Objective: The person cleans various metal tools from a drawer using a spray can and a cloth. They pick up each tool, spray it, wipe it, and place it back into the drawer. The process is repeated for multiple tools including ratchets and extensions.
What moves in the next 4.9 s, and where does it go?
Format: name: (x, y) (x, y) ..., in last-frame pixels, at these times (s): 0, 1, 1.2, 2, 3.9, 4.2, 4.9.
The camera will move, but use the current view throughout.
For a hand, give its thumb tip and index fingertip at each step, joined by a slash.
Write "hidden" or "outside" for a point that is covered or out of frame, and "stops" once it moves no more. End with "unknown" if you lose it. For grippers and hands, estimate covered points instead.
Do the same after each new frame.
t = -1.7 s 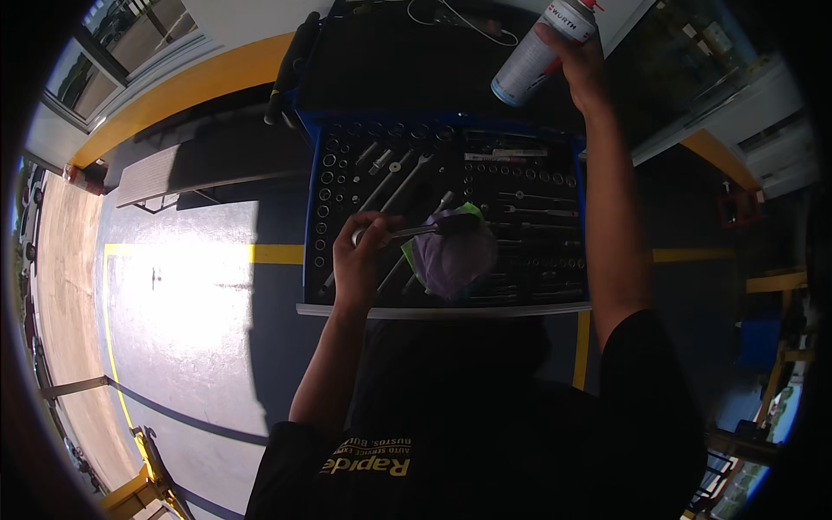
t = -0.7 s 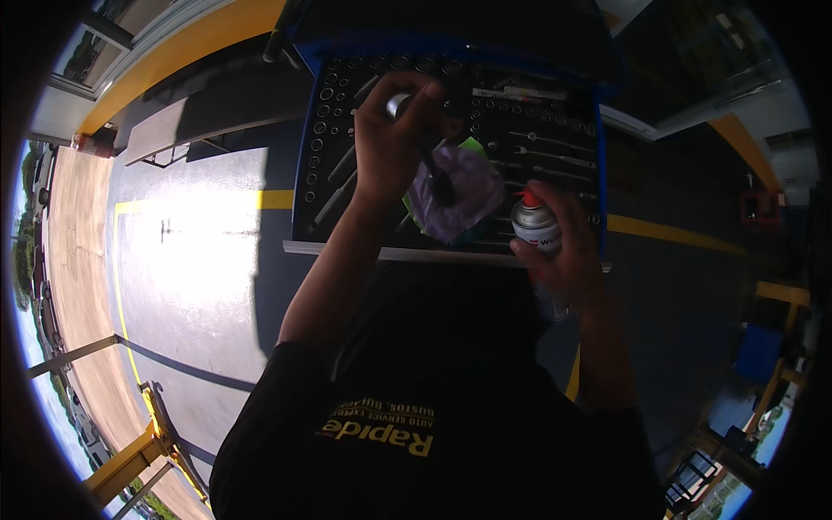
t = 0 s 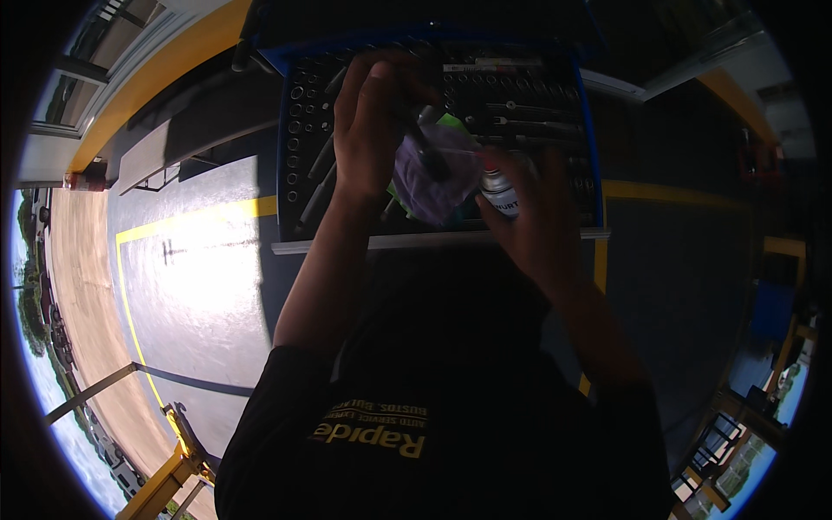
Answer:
brake cleaner spray can: (503, 198) (519, 234) (512, 243) (522, 237) (517, 292) (521, 277) (537, 284)
large ratchet with dark blue grip: (415, 133) (440, 133) (438, 134) (423, 139) (424, 176) (425, 182) (458, 175)
left hand: (394, 75)/(413, 66) (447, 83)/(443, 66) (462, 80)/(453, 67) (400, 76)/(426, 50) (421, 110)/(457, 87) (394, 136)/(457, 86) (484, 123)/(504, 125)
right hand: (492, 198)/(495, 149) (504, 240)/(504, 188) (505, 247)/(496, 195) (508, 243)/(505, 187) (502, 268)/(504, 223) (505, 259)/(511, 214) (526, 263)/(529, 221)

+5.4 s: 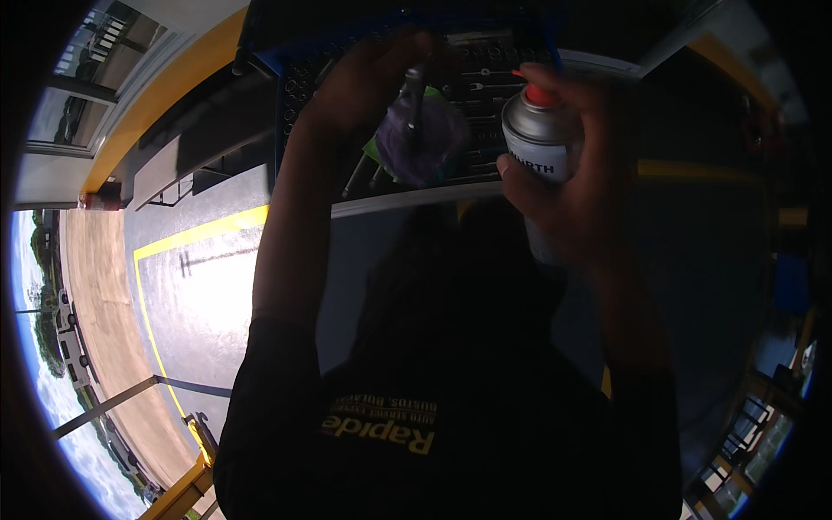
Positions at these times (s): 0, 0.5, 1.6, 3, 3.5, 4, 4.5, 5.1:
brake cleaner spray can: (539, 149) (551, 219) outside outside stops
large ratchet with dark blue grip: (415, 104) (439, 130) (389, 79) (408, 73) (394, 103) (424, 88) (417, 121) (417, 119)
green and purple cloth: (421, 138) (421, 138) (421, 138) (451, 131) (507, 161) (450, 158) (466, 175) (453, 208)
left hand: (425, 42)/(447, 57) (434, 58)/(458, 63) (366, 28)/(402, 36) (296, 1)/outside outside/(284, 9) outside outside outside
right hand: (515, 166)/(521, 85) (544, 221)/(547, 154) outside (463, 118)/(473, 81) (521, 124)/(476, 109) (465, 111)/(473, 98) (509, 108)/(460, 123) (438, 217)/(442, 171)

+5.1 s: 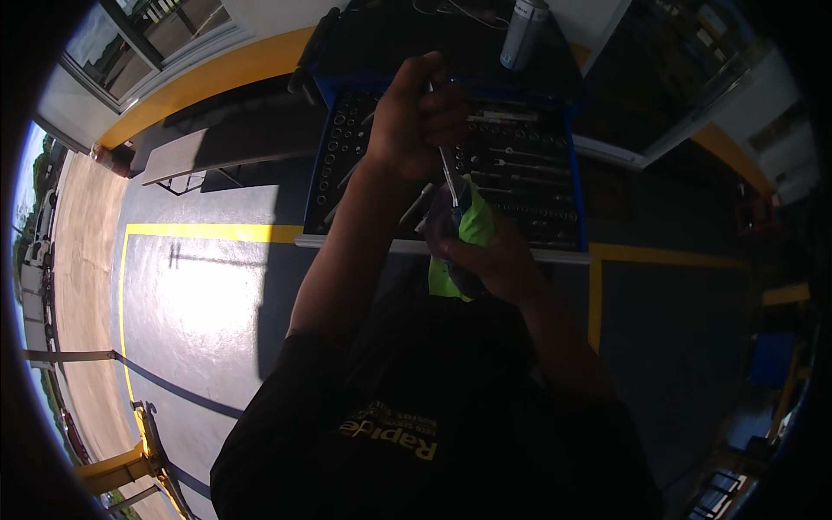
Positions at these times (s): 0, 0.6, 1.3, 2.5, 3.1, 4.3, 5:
large ratchet with dark blue grip: (451, 175) (445, 158) (497, 196) (508, 144) (487, 146) (547, 169) (461, 150)
green and purple cloth: (459, 238) (502, 232) (505, 250) (517, 216) (465, 220) (500, 224) (451, 141)
left hand: (427, 56)/(433, 77) (398, 41)/(398, 62) (495, 77)/(492, 109) (481, 235)/(489, 193) (454, 212)/(470, 206) (500, 233)/(488, 206) (429, 150)/(428, 117)
right hand: (446, 243)/(453, 214) (506, 222)/(484, 197) (485, 258)/(470, 237) (478, 229)/(513, 151) (540, 163)/(507, 136) (549, 143)/(527, 163) (467, 196)/(467, 161)

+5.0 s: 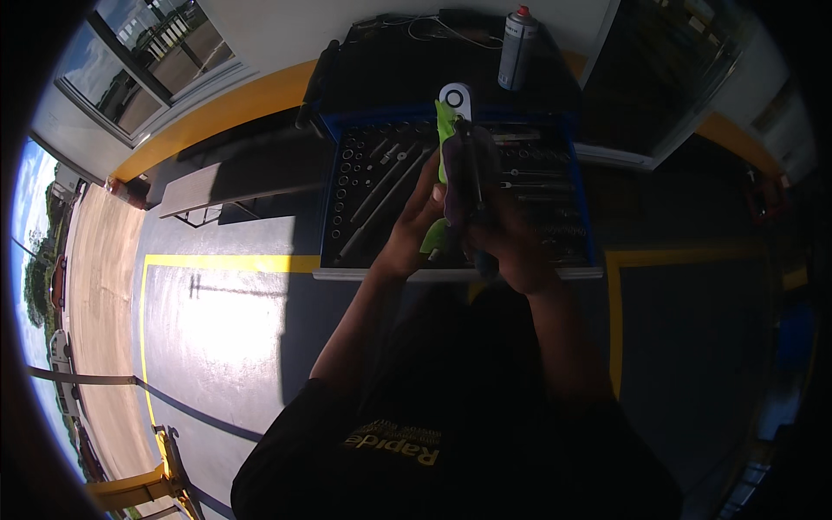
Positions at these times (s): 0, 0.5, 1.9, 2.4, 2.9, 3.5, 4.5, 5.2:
large ratchet with dark blue grip: (468, 182) (458, 198) (448, 230) (450, 236) (447, 253) (444, 248) (451, 250) (461, 241)
green and purple cloth: (458, 175) (460, 180) (417, 195) (411, 188) (388, 200) (400, 206) (397, 207) (397, 196)
left hand: (438, 187)/(435, 153) (461, 161)/(461, 161) (421, 167)/(421, 168) (411, 183)/(412, 159) (370, 181)/(398, 165) (382, 190)/(405, 176) (401, 198)/(402, 182) (384, 179)/(403, 169)
right hand: (477, 226)/(475, 191) (464, 246)/(479, 209) (467, 276)/(470, 255) (454, 300)/(455, 285) (464, 313)/(459, 297) (450, 302)/(449, 290) (468, 310)/(459, 300) (489, 254)/(464, 283)

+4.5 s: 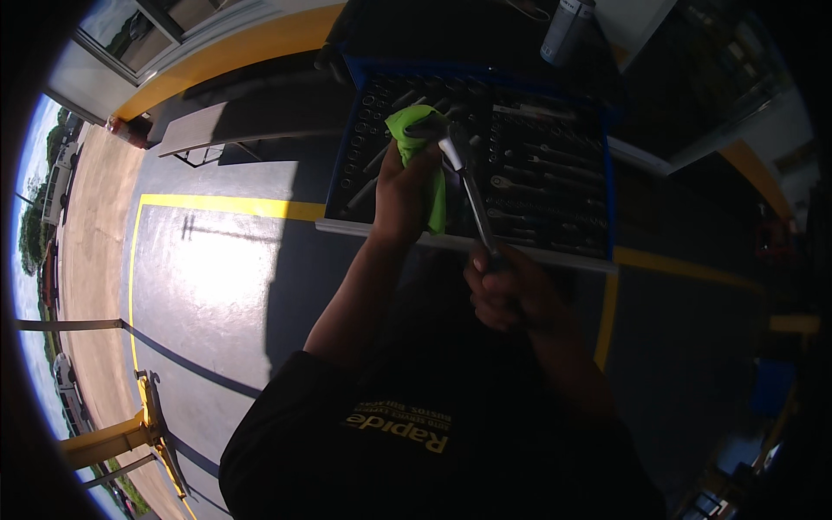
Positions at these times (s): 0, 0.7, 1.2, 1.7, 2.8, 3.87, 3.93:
large ratchet with dark blue grip: (478, 212) (492, 203) (565, 187) (550, 214) (551, 212) (539, 218) (537, 217)
green and purple cloth: (421, 156) (425, 143) (452, 212) (513, 270) (508, 245) (490, 267) (486, 269)
left hand: (428, 147)/(430, 130) (416, 122)/(435, 116) (411, 178)/(457, 162) (501, 231)/(523, 246) (514, 210)/(520, 212) (526, 233)/(534, 225) (521, 250)/(534, 236)
right hand: (489, 280)/(479, 268) (520, 222)/(488, 250) (560, 210)/(535, 221) (565, 158)/(543, 155) (577, 156)/(572, 155) (557, 166)/(566, 148) (547, 170)/(555, 149)

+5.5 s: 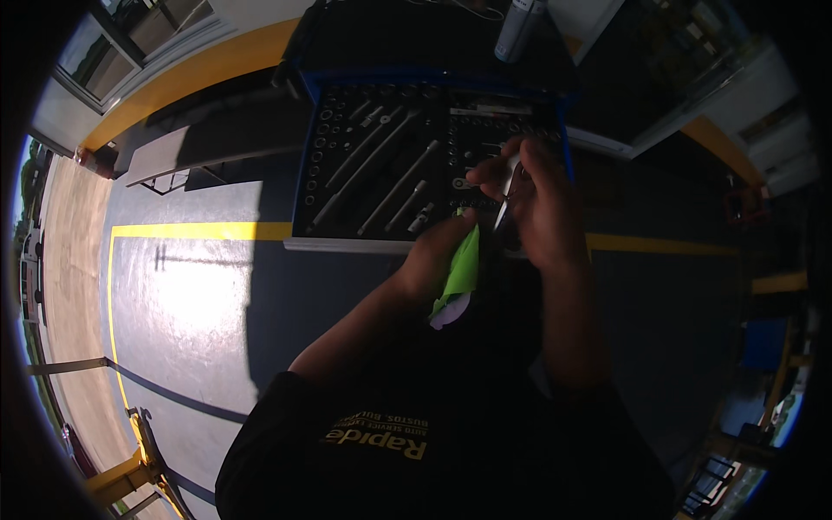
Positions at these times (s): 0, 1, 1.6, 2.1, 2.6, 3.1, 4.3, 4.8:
large ratchet with dark blue grip: (502, 212) (485, 202) (472, 212) (389, 229) (327, 151) (329, 168) (370, 177) (377, 170)
green and purple cloth: (460, 270) (471, 253) (466, 206) (378, 207) (333, 129) (331, 142) (389, 132) (372, 130)
left hand: (463, 208)/(493, 238) (483, 233)/(483, 232) (471, 189)/(455, 173) (359, 168)/(389, 165) (341, 100)/(328, 82) (329, 114)/(325, 108) (406, 165)/(423, 145) (398, 121)/(399, 103)
right hand: (533, 144)/(506, 151) (507, 143)/(484, 154) (503, 160)/(458, 153) (518, 173)/(476, 169) (535, 191)/(522, 186) (539, 202)/(531, 196) stops

